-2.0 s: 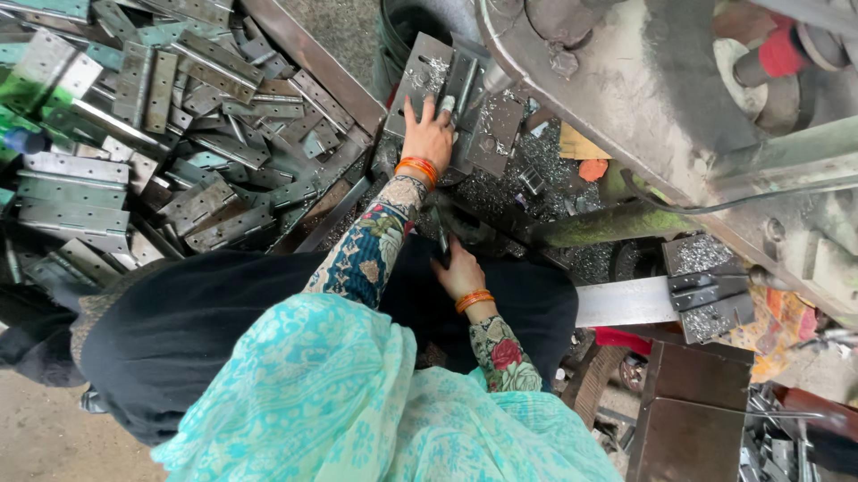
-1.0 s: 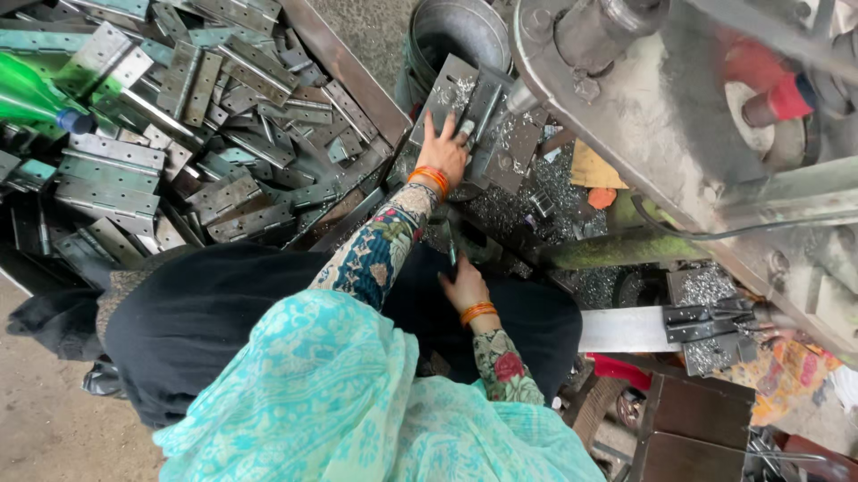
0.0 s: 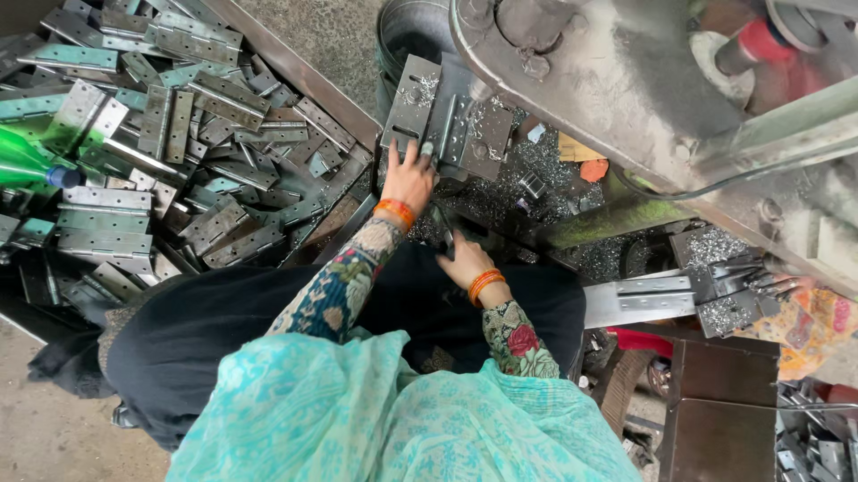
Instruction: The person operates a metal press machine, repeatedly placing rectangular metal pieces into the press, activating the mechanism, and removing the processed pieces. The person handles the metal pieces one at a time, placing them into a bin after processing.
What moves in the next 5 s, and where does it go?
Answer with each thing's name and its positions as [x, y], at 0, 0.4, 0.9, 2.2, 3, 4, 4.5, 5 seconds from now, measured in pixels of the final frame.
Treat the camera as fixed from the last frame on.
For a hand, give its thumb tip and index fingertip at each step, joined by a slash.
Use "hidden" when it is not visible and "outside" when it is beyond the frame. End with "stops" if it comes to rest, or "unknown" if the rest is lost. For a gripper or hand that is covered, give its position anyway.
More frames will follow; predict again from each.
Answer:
dark metal lever handle: [445, 234] [442, 234] [442, 234] [452, 246] [452, 233] [447, 251] [443, 257] [452, 226]
steel butt hinge: [446, 131] [443, 133] [445, 143] [452, 140] [453, 124] [467, 102] [465, 89] [462, 85]
left hand: [429, 175]/[430, 161] [427, 183]/[428, 172] [432, 167]/[433, 153] [429, 182]/[436, 165] [442, 162]/[439, 153] [451, 148]/[452, 140] [452, 143]/[452, 134] [406, 139]/[403, 121]
right hand: [440, 258]/[458, 229] [435, 257]/[455, 228] [435, 257]/[452, 229] [444, 273]/[465, 234] [447, 257]/[463, 231] [437, 276]/[455, 249] [434, 273]/[455, 242] [450, 244]/[463, 223]

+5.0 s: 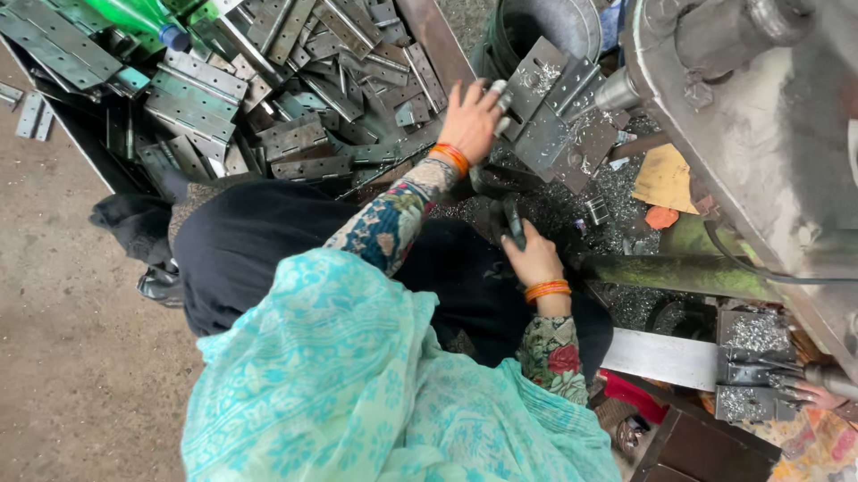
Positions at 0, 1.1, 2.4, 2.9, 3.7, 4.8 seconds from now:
dark metal lever handle: [513, 224] [512, 216] [513, 225] [494, 247] [500, 247] [490, 250]
steel butt hinge: hidden [386, 92] [544, 131] [548, 131] [556, 117] [572, 102]
left hand: [500, 123]/[503, 103] [407, 103]/[369, 102] [520, 170]/[532, 165] [521, 173]/[536, 160] [531, 152]/[533, 140] [545, 139]/[546, 127]
right hand: [506, 241]/[523, 225] [505, 241]/[525, 218] [500, 242]/[523, 215] [476, 263]/[508, 238] [481, 264]/[510, 238] [475, 262]/[502, 242]

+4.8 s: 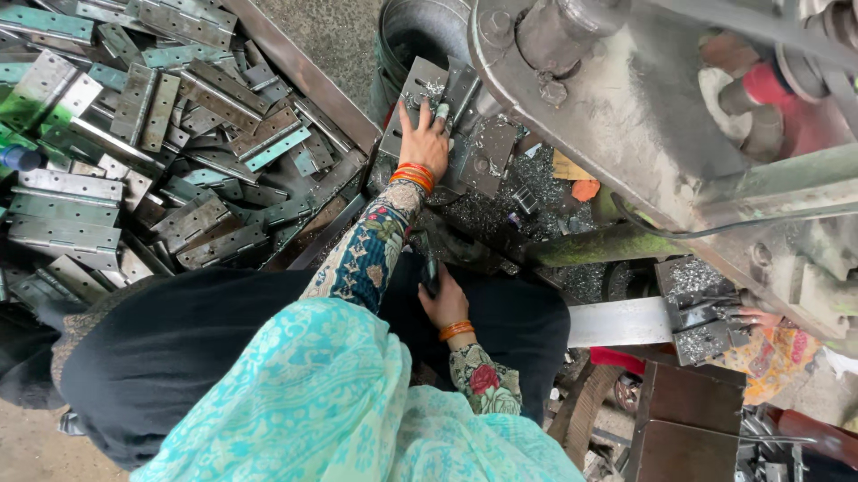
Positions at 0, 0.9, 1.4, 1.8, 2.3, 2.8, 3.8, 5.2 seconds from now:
dark metal lever handle: [428, 266] [432, 237] [440, 245] [440, 245] [434, 254] [437, 237] [442, 251] [447, 241]
steel butt hinge: [461, 102] [435, 155] [471, 169] [441, 138] [445, 140] [445, 136] [454, 128] [468, 99]
left hand: [448, 143]/[446, 131] [416, 194]/[416, 180] [438, 161]/[435, 150] [425, 177]/[420, 153] [424, 181]/[426, 168] [428, 177]/[428, 162] [438, 162]/[437, 151] [447, 157]/[445, 148]
right hand: [418, 281]/[439, 253] [424, 255]/[442, 237] [501, 176]/[510, 170] [435, 192]/[435, 172] [422, 283]/[446, 244] [432, 262]/[451, 230] [434, 264]/[453, 233] [440, 263]/[456, 237]

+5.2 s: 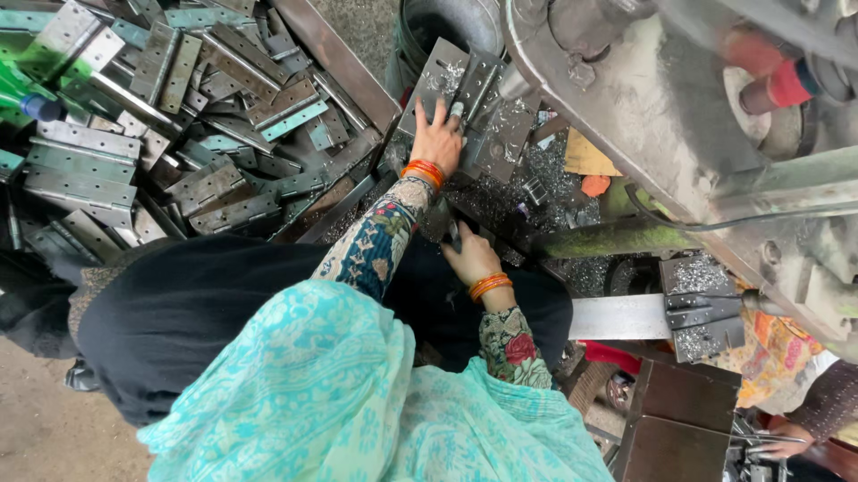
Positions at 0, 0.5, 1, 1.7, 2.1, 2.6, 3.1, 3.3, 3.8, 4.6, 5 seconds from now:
dark metal lever handle: [452, 230] [438, 256] [441, 215] [439, 214] [444, 219] [444, 220] [444, 218] [442, 218] [442, 229] [435, 252] [449, 229]
steel butt hinge: [287, 110] [287, 110] [268, 108] [284, 107] [427, 118] [461, 140] [464, 135] [456, 142] [460, 128] [462, 110] [470, 96]
left hand: [455, 148]/[453, 140] [458, 145]/[460, 126] [296, 141]/[297, 123] [296, 125]/[285, 121] [426, 170]/[428, 147] [438, 183]/[449, 169] [462, 165]/[452, 129] [433, 193]/[430, 155] [429, 158]/[438, 149] [450, 148]/[446, 140] [455, 143]/[454, 134]
right hand: [443, 252]/[459, 228] [429, 267]/[449, 240] [439, 236]/[453, 212] [439, 235]/[449, 213] [438, 235]/[450, 213] [437, 237]/[450, 218] [438, 237]/[450, 216] [436, 237]/[450, 214] [435, 256]/[455, 224] [425, 271]/[448, 240] [441, 255]/[457, 230]

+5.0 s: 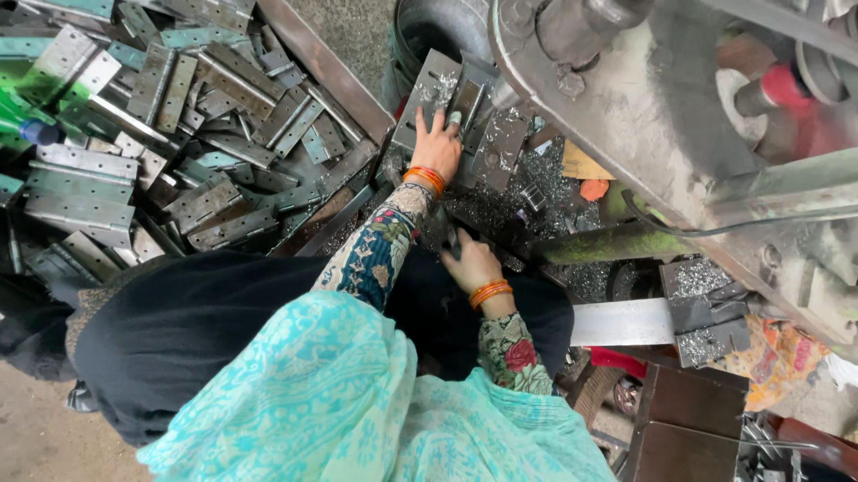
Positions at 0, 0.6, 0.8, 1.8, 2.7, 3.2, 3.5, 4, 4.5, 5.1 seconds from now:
dark metal lever handle: [450, 236] [452, 238] [447, 248] [438, 237] [445, 241] [442, 244] [436, 248] [441, 240] stops
steel butt hinge: [469, 106] [474, 101] [477, 96] [447, 148] [454, 160] [451, 138] [448, 134] [453, 136] [457, 129] [460, 118]
left hand: [455, 150]/[455, 142] [456, 150]/[456, 135] [461, 142]/[457, 133] [420, 181]/[420, 170] [428, 155]/[423, 123] [431, 184]/[433, 166] [430, 179]/[433, 162] [443, 178]/[436, 166] [445, 165]/[440, 155] [447, 161]/[444, 153]
right hand: [443, 262]/[459, 237] [443, 261]/[458, 243] [436, 268]/[456, 241] [428, 255]/[449, 225] [460, 196]/[466, 181] [434, 270]/[453, 229] [426, 276]/[450, 238] [435, 265]/[455, 229] [439, 257]/[454, 236] [441, 257]/[459, 229]

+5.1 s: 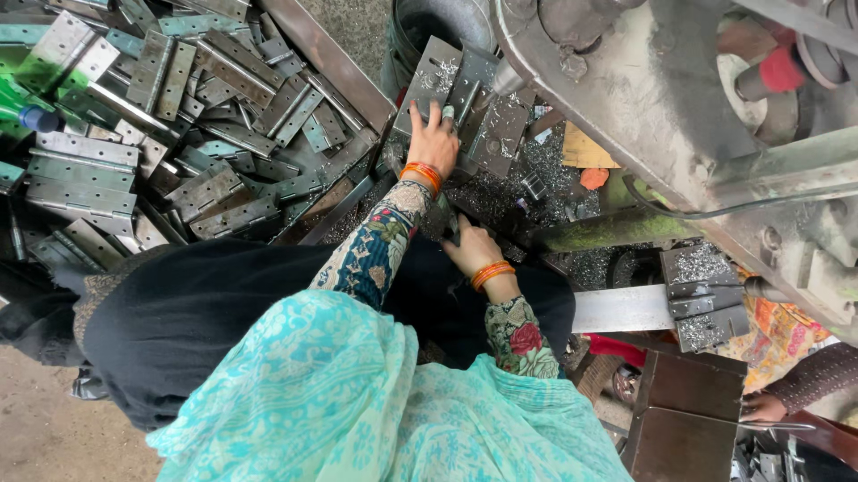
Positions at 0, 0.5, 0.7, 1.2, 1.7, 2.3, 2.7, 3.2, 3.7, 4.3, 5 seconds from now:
dark metal lever handle: [450, 225] [444, 245] [451, 225] [441, 246] [443, 251] [439, 217] [441, 216] [437, 218] [441, 222] [440, 239] [443, 230]
steel butt hinge: [465, 106] [467, 108] [472, 93] [473, 92] [482, 78] [467, 76] stops
steel butt hinge: [322, 129] [322, 129] [322, 129] [322, 129] [322, 129] [311, 133] [312, 124] [326, 129] [460, 142] [452, 120] [453, 118]
left hand: [451, 150]/[448, 142] [454, 143]/[451, 133] [456, 143]/[456, 135] [461, 145]/[454, 133] [459, 131]/[460, 121] [325, 142]/[309, 134] [318, 140]/[287, 140] [328, 137]/[292, 115] [433, 186]/[443, 169] [444, 166]/[442, 152] [442, 156]/[437, 147]
right hand: [444, 246]/[462, 218] [432, 261]/[455, 228] [445, 245]/[462, 223] [432, 264]/[456, 231] [429, 266]/[451, 237] [436, 242]/[451, 213] [440, 240]/[453, 213] [431, 239]/[446, 213] [432, 242]/[448, 219] [428, 262]/[448, 225] [435, 247]/[453, 217]

